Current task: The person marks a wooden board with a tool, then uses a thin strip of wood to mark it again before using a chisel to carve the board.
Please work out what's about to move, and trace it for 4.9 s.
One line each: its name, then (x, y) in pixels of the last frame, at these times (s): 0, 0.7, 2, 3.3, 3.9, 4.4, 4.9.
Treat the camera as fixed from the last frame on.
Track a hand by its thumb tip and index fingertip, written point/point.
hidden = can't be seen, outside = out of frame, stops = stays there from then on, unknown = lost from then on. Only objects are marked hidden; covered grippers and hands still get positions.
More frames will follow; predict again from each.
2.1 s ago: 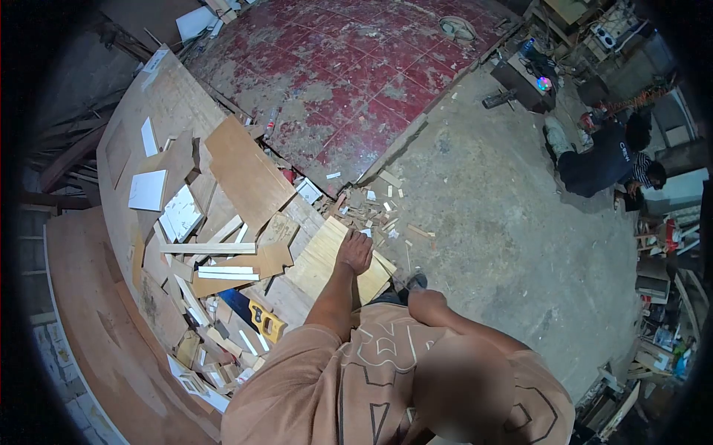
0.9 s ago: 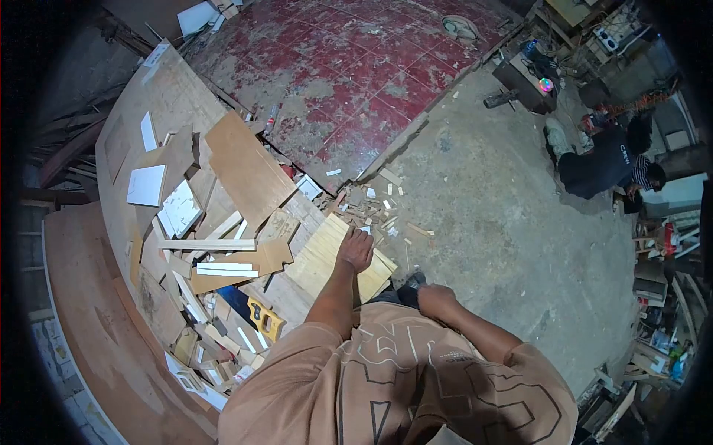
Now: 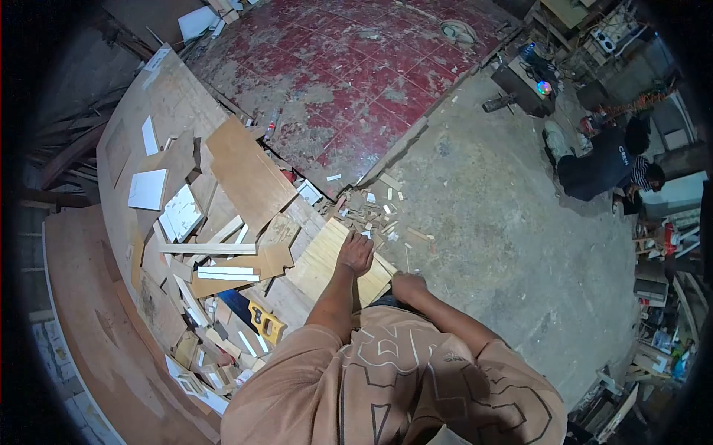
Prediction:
small dark cutting tool: (392, 278) (406, 291) (391, 279) (386, 272) (389, 278) (396, 285) (405, 294)
right hand: (399, 283)/(400, 283) (417, 303)/(419, 302) (402, 285)/(403, 285) (392, 280)/(394, 280) (399, 285)/(400, 285) (410, 290)/(412, 289) (413, 291)/(414, 287)

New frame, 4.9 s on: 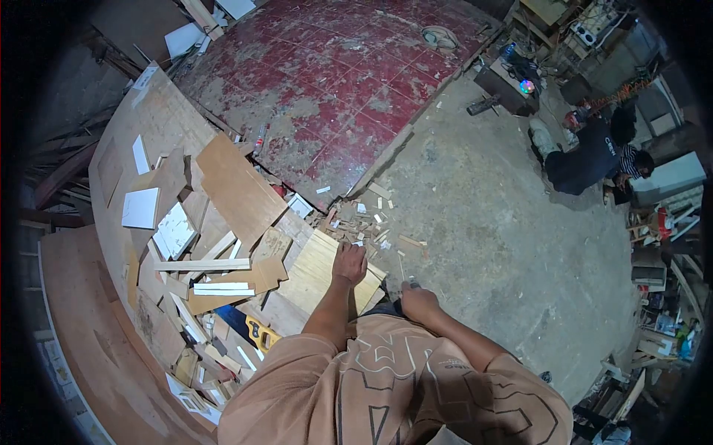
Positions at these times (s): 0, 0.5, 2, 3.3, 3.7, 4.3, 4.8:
small dark cutting tool: (399, 299) (382, 285) (375, 275) (382, 283) (373, 275) (383, 288) (389, 297)
right hand: (406, 297)/(408, 292) (388, 289)/(389, 288) (382, 284)/(383, 284) (388, 289)/(390, 288) (382, 287)/(385, 287) (394, 291)/(396, 290) (398, 299)/(401, 298)

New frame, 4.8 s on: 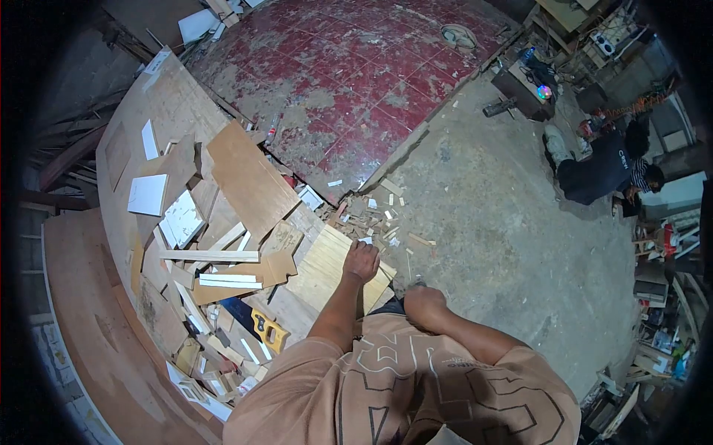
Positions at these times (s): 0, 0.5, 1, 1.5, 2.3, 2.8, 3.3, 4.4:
small dark cutting tool: (400, 299) (402, 299) (410, 300) (397, 289) (386, 275) stops
right hand: (409, 301)/(411, 300) (415, 302)/(416, 301) (421, 303)/(422, 303) (411, 297)/(412, 298) (394, 289)/(395, 288) (392, 283)/(394, 283) stops

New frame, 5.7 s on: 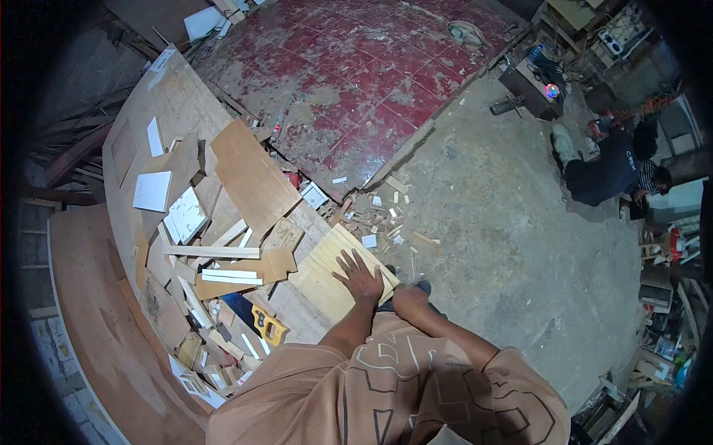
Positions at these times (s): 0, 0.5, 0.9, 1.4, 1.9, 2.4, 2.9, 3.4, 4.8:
right hand: (399, 295)/(401, 295) (401, 299)/(402, 299) (416, 311)/(417, 311) (420, 315)/(419, 315) (415, 311)/(416, 313) (415, 311)/(416, 313) (415, 315)/(417, 315) (419, 323)/(419, 323) (420, 322)/(420, 322)

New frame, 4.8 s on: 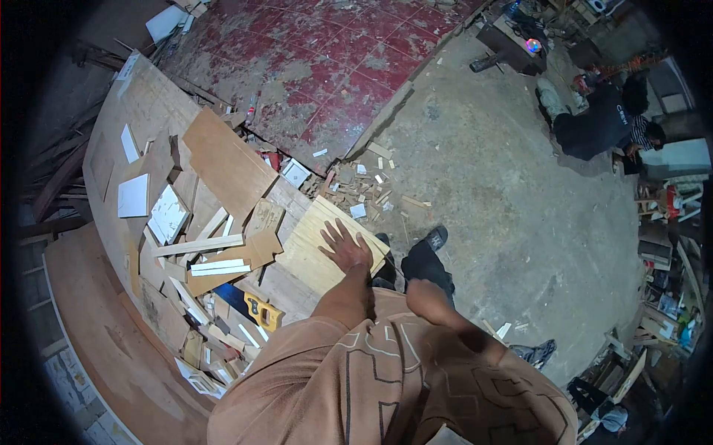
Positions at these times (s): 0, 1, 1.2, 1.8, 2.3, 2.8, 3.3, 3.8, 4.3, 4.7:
small dark cutting tool: hidden hidden (385, 259) hidden hidden (381, 263) (391, 271) (393, 275) (395, 278) (391, 271)
left hand: (358, 234)/(336, 220) (358, 235)/(337, 219) (358, 235)/(336, 218) (358, 235)/(335, 219) (366, 238)/(332, 218) (371, 269)/(340, 226) (372, 268)/(342, 226) (369, 264)/(342, 226) (374, 267)/(342, 226) (374, 261)/(346, 228)
right hand: (414, 291)/(415, 290) (418, 296)/(420, 298) (390, 272)/(392, 274) (397, 295)/(400, 299) (406, 283)/(409, 283) (388, 262)/(390, 263) (401, 281)/(402, 285) (410, 287)/(412, 289) (404, 285)/(405, 286) (399, 280)/(400, 281)

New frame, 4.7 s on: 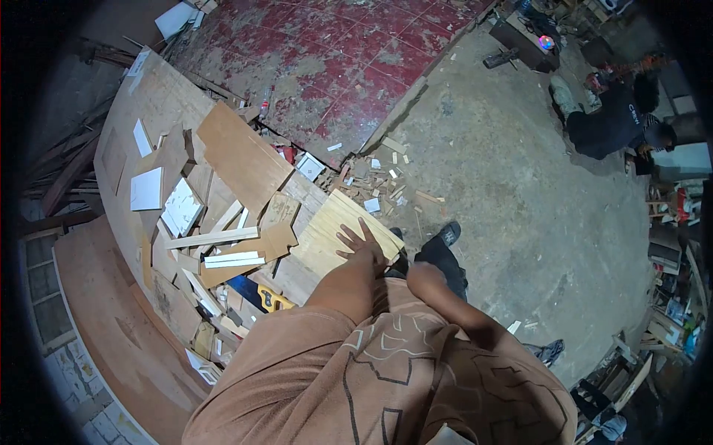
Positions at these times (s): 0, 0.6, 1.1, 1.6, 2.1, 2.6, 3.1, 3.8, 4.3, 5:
small dark cutting tool: (405, 265) hidden hidden hidden hidden hidden hidden (402, 256) (403, 259) (420, 267)
left hand: (388, 255)/(361, 222) (389, 262)/(358, 220) (389, 262)/(359, 219) (376, 246)/(360, 219) (387, 258)/(361, 220) (390, 263)/(359, 218) (380, 252)/(363, 220) (387, 257)/(361, 219) (389, 263)/(360, 219) (383, 235)/(371, 212)
right hand: (412, 274)/(413, 275) (420, 281)/(421, 282) (422, 283)/(422, 284) (419, 278)/(420, 279) (420, 278)/(422, 281) (418, 274)/(420, 276) (421, 274)/(422, 277) (409, 262)/(409, 263) (411, 268)/(413, 269) (427, 278)/(430, 277)

